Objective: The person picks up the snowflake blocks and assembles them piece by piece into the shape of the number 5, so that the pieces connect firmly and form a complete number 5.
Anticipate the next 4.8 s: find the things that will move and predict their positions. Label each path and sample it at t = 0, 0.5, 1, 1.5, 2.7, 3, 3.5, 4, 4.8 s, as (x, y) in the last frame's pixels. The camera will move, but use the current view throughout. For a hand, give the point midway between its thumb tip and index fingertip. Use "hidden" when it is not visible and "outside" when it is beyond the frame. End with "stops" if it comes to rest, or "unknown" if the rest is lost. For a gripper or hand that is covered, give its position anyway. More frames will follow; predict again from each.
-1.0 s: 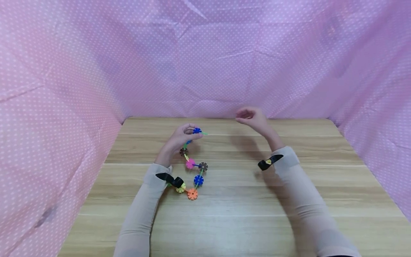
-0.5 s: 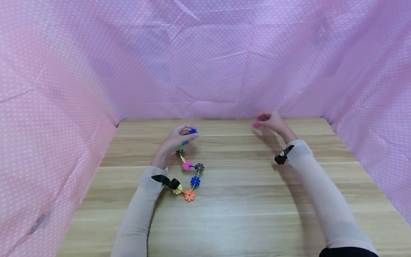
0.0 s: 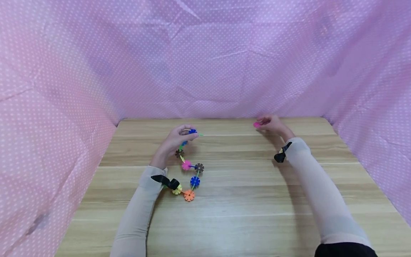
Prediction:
pink snowflake block: (257, 125) (257, 125) (255, 130) (236, 136) (208, 135) stops
right hand: (257, 125) (256, 126) (254, 131) (235, 134) (207, 134) stops

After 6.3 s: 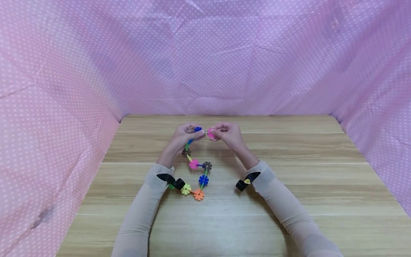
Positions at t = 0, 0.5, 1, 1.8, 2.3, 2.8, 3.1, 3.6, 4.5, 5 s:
multicolored snowflake block chain: (194, 164) (194, 164) (196, 164) (204, 151) (208, 149) (211, 148) (213, 147) (214, 146) (211, 147) (212, 149)
pink snowflake block: (211, 133) (211, 135) (214, 135) (225, 127) (230, 126) (234, 128) (237, 130) (241, 132) (243, 144) (244, 149)
left hand: (200, 131) (201, 130) (200, 129) (184, 156) (186, 165) (188, 158) (190, 153) (193, 149) stops
right hand: (209, 130) (209, 132) (209, 131) (222, 121) (228, 120) (233, 123) (236, 124) (239, 127) (236, 134) (235, 137)

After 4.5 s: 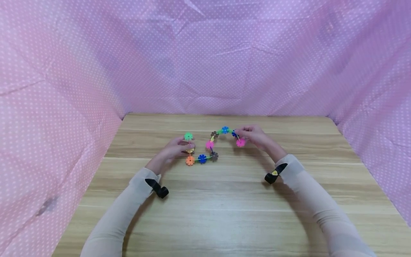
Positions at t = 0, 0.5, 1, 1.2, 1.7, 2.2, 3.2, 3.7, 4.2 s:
multicolored snowflake block chain: (210, 145) (211, 147) (215, 135) (218, 133) (223, 139) (223, 144) stops
pink snowflake block: (241, 143) (242, 147) (246, 145) (246, 146) (244, 162) (229, 173) (221, 174) stops
left hand: (192, 144) (193, 147) (190, 131) (195, 126) (208, 126) (212, 126) (214, 125) (207, 125) (203, 130)
right hand: (235, 133) (234, 135) (241, 132) (244, 134) (248, 151) (240, 165) (235, 171) stops

